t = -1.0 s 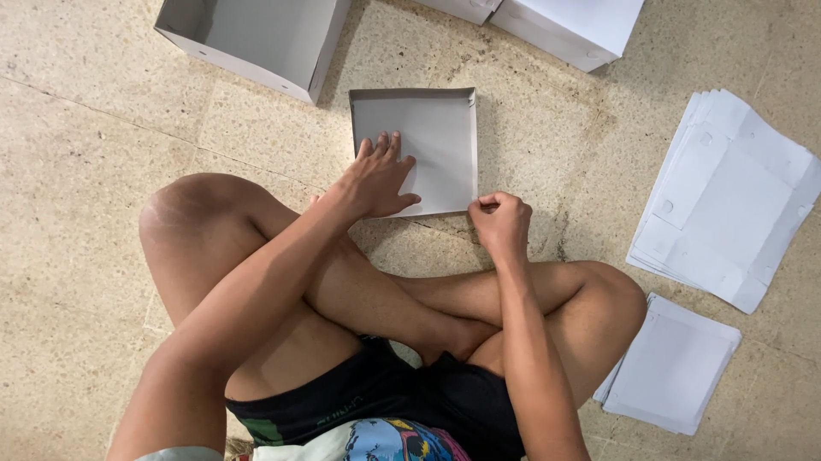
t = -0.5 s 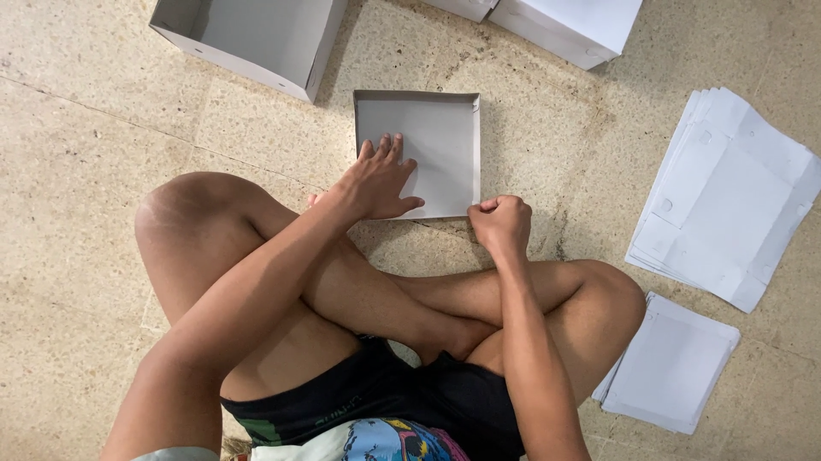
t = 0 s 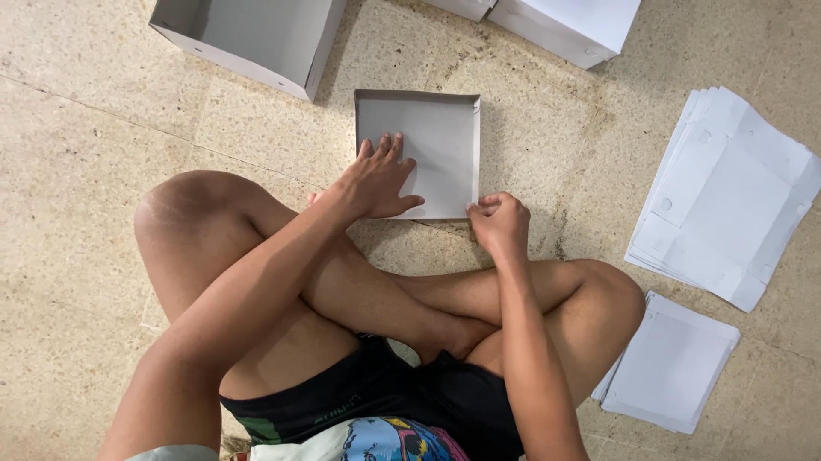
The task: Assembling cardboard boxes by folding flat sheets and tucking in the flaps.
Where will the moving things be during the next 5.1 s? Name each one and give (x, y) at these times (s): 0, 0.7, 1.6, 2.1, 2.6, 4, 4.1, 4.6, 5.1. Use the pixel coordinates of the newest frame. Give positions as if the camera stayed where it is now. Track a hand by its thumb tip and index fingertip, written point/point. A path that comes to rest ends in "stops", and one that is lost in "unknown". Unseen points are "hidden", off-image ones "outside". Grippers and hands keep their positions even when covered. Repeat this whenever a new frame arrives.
shallow cardboard box lid: (418, 154) (418, 155) (419, 152) (419, 154) (422, 152) (425, 163) (436, 172) (450, 181) (448, 193)
left hand: (420, 201)/(410, 163) (421, 201)/(410, 164) (423, 196)/(412, 164) (423, 193)/(412, 164) (426, 191)/(414, 162) (373, 132)/(360, 86) (375, 137)/(373, 97) (408, 132)/(397, 116) (406, 130)/(398, 140)
right hand: (470, 211)/(478, 208) (473, 220)/(473, 218) (473, 222)/(473, 219) (470, 219)/(473, 220) (500, 188)/(494, 197) (463, 216)/(477, 223) (477, 198)/(488, 201) (517, 177)/(529, 158) (535, 182)/(517, 216)

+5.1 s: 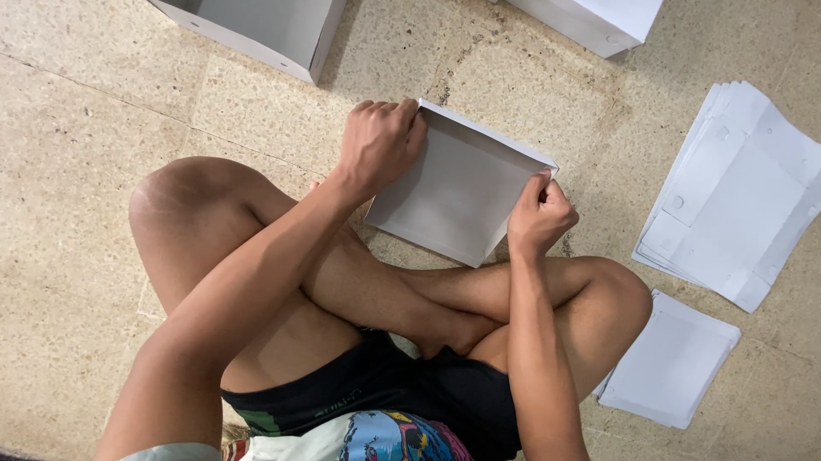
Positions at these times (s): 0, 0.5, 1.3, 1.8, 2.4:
shallow cardboard box lid: (459, 183) (459, 176) (460, 175) (429, 195) (656, 305)
deep open cardboard box with holes: (254, 10) (254, 10) (254, 10) (309, 38) (371, 192)
left hand: (418, 115)/(409, 125) (414, 106)/(408, 122) (419, 90)/(409, 33) (375, 129)/(378, 106) (427, 258)/(423, 227)
right hand: (550, 174)/(529, 209) (546, 169)/(532, 169) (566, 166)/(544, 155) (526, 180)/(504, 176) (690, 385)/(661, 379)

